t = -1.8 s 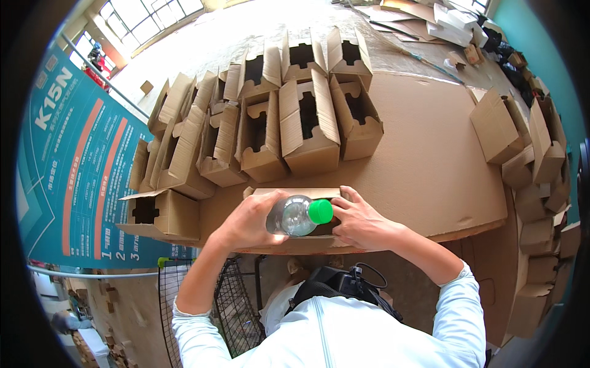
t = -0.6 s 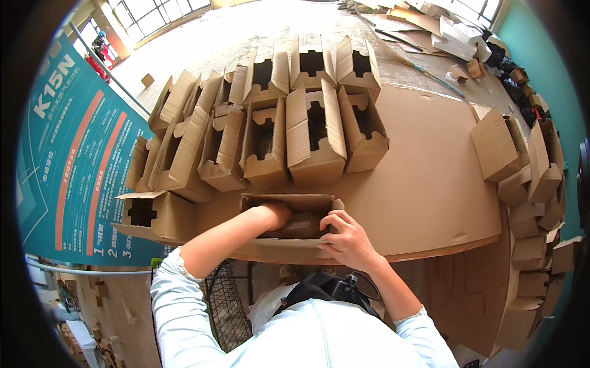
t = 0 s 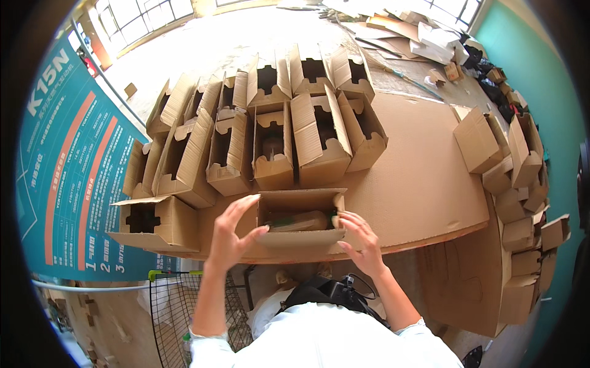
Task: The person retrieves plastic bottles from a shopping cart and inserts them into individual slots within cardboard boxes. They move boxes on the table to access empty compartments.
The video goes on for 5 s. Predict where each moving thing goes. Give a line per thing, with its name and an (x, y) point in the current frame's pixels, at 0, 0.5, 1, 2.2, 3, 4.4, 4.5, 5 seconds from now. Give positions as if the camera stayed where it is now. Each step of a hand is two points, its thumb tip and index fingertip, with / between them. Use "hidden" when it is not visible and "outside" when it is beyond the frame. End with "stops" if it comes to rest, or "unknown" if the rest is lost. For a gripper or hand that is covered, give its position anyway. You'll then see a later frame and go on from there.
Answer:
small brown cardboard box: (300, 221) (297, 220) (299, 222) (380, 92) (384, 87) stops
wide brown cardboard box: (480, 141) (480, 141) (480, 141) (480, 141) (476, 146) (269, 219) (272, 220) (264, 231)
clear bottle with green cap: hidden hidden hidden hidden hidden (209, 337) (211, 336) (182, 350)
left hand: (274, 229)/(264, 201) (278, 222)/(259, 188) (269, 245)/(297, 212) (378, 100)/(370, 83) (423, 170)/(426, 148) (234, 345)/(223, 336) (236, 345)/(224, 335) (194, 348)/(184, 353)
right hand: (338, 239)/(343, 222) (326, 219)/(327, 186) (325, 241)/(313, 203) (461, 214)/(471, 195) (474, 154)/(477, 152) (322, 240)/(302, 234) (321, 239)/(303, 233) (312, 256)/(296, 248)

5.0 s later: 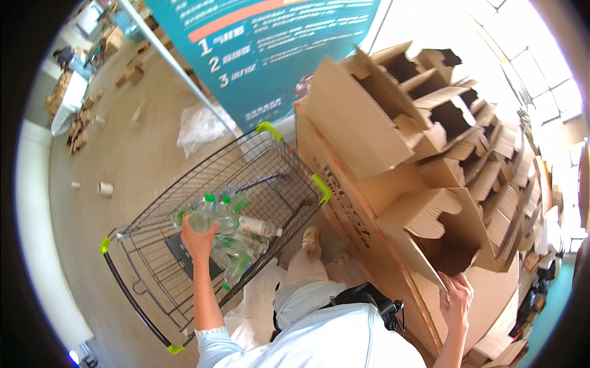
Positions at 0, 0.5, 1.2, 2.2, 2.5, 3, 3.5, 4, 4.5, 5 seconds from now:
wide brown cardboard box: (433, 237) (449, 243) (451, 239) (437, 233) (438, 232) (443, 235) (459, 244) (465, 246) (454, 237) (443, 233)
clear bottle with green cap: (203, 216) (478, 260) (415, 223) hidden hidden (433, 229) hidden hidden hidden hidden
clear bottle with green cap: hidden hidden hidden (216, 233) (218, 234) (227, 189) (456, 235) (439, 242) hidden hidden
left hand: (213, 223)/(195, 215) (435, 225)/(429, 172) (411, 202)/(405, 182) (234, 252)/(227, 239) (246, 258)/(238, 239) (235, 195)/(217, 174) (441, 248)/(459, 221) (430, 247)/(435, 235) (428, 218)/(446, 172) (405, 233)/(446, 189)
right hand: (441, 289)/(441, 274) (441, 285)/(445, 279) (431, 277)/(433, 273) (458, 284)/(459, 275) (459, 285)/(460, 276) (447, 289)/(449, 277) (441, 285)/(448, 279) (441, 285)/(456, 277) (457, 254)/(487, 244) (421, 264)/(452, 236)

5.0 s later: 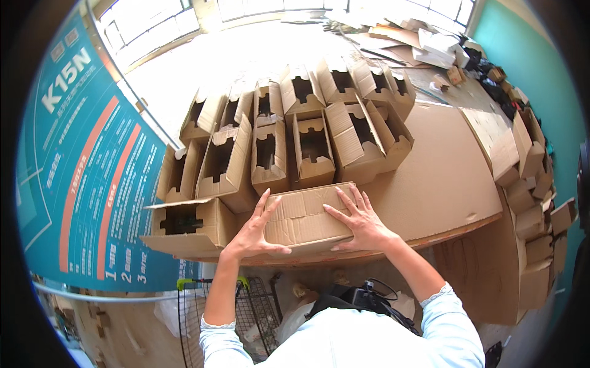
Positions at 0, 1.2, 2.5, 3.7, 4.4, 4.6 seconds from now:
wide brown cardboard box: (311, 219) (433, 162) (423, 138) hidden hidden hidden
long brown cardboard box: (528, 143) (528, 143) (540, 145) (308, 233) (323, 219) (320, 221)
left hand: (288, 254)/(277, 196) (425, 201)/(417, 172) (406, 165)/(401, 141) (232, 338)/(227, 336) (269, 347)/(261, 344) (279, 351)/(264, 344)
right hand: (335, 246)/(327, 205) (436, 157)/(435, 136) (538, 155)/(538, 156) (367, 259)/(340, 243) (379, 241)/(381, 230) (378, 244)/(379, 233)

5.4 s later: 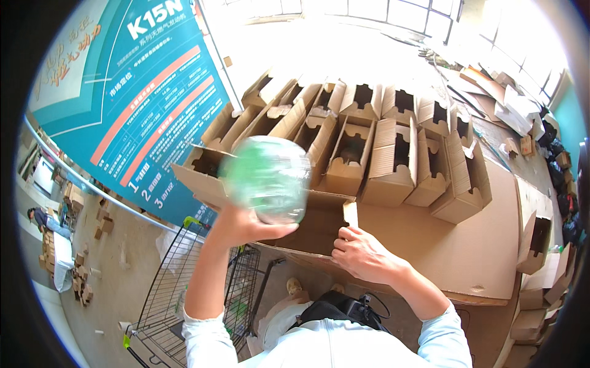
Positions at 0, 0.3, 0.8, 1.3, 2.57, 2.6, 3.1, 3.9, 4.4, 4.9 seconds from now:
long brown cardboard box: (304, 225) (330, 224) (335, 213) (318, 203) (332, 209) (333, 209) (346, 214) (346, 211) (338, 206) (330, 208)
clear bottle with green cap and label: (265, 179) (325, 237) (335, 225) (336, 221) (336, 221) (336, 221) (336, 221) hidden hidden hidden
clear bottle with green cap and label: hidden hidden hidden hidden (161, 292) (156, 284) (351, 187) (340, 220) hidden hidden
left hand: (288, 231)/(283, 179) (301, 244)/(312, 222) (322, 216)/(320, 215) (217, 308)/(211, 306) (156, 301)/(163, 283) (148, 295)/(158, 271) (342, 217)/(349, 175) (325, 220)/(327, 213) (306, 204)/(297, 181) (311, 212)/(319, 182)
right hand: (341, 262)/(344, 258) (355, 266)/(359, 264) (353, 260)/(353, 255) (371, 251)/(374, 246) (358, 254)/(362, 251) (357, 254)/(361, 251) (355, 250)/(358, 247) (356, 255)/(357, 247) (364, 232)/(382, 205) (344, 247)/(356, 204)

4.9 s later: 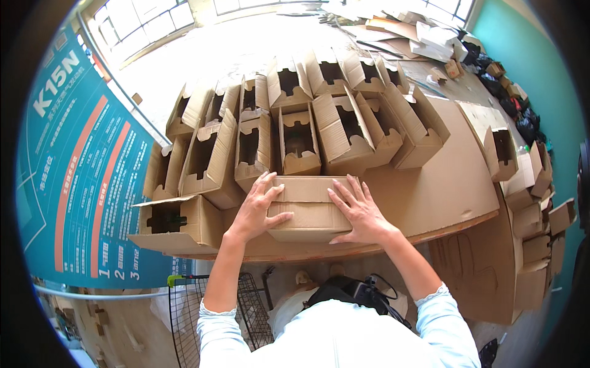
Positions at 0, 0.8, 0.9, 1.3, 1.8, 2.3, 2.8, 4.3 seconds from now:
long brown cardboard box: (311, 208) (359, 209) (391, 207) (478, 161) (473, 139) (428, 100) (427, 93) (427, 93)
brown cardboard box with notched flaps: (501, 153) (501, 153) (501, 153) (501, 153) (501, 153) (501, 153) (501, 153) (310, 209)
left hand: (289, 217)/(283, 184) (306, 247)/(316, 190) (338, 249)/(348, 192) (460, 201)/(449, 162) (445, 175)/(448, 148) (422, 212)/(422, 193) (404, 232)/(402, 214) (252, 310)/(246, 301)
right hand: (335, 235)/(329, 190) (373, 236)/(363, 196) (398, 234)/(391, 196) (469, 173)/(473, 151) (456, 170)/(460, 160) (429, 111)/(422, 103) (472, 142)/(484, 130) (354, 233)/(364, 226)

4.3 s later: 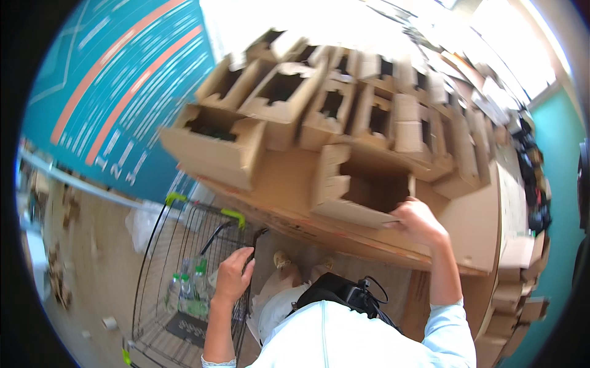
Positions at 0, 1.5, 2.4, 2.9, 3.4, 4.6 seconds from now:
brown cardboard box with notched flaps: (364, 187) (367, 185) (388, 186) (374, 186) (360, 182) (358, 181)
clear bottle with green cap: hidden (176, 290) (352, 198) hidden hidden hidden
clear bottle with green cap and label: hidden hidden hidden hidden (173, 295) (146, 273)
left hand: (253, 262)/(252, 250) (186, 289)/(172, 288) (339, 211)/(346, 193) (378, 189)/(379, 178) (184, 277)/(181, 275) (137, 287)/(128, 261)
right hand: (390, 228)/(401, 225) (400, 228)/(402, 208) (386, 226)/(391, 222) (394, 220)/(400, 217) (415, 208)/(413, 197) (398, 219)/(399, 205)

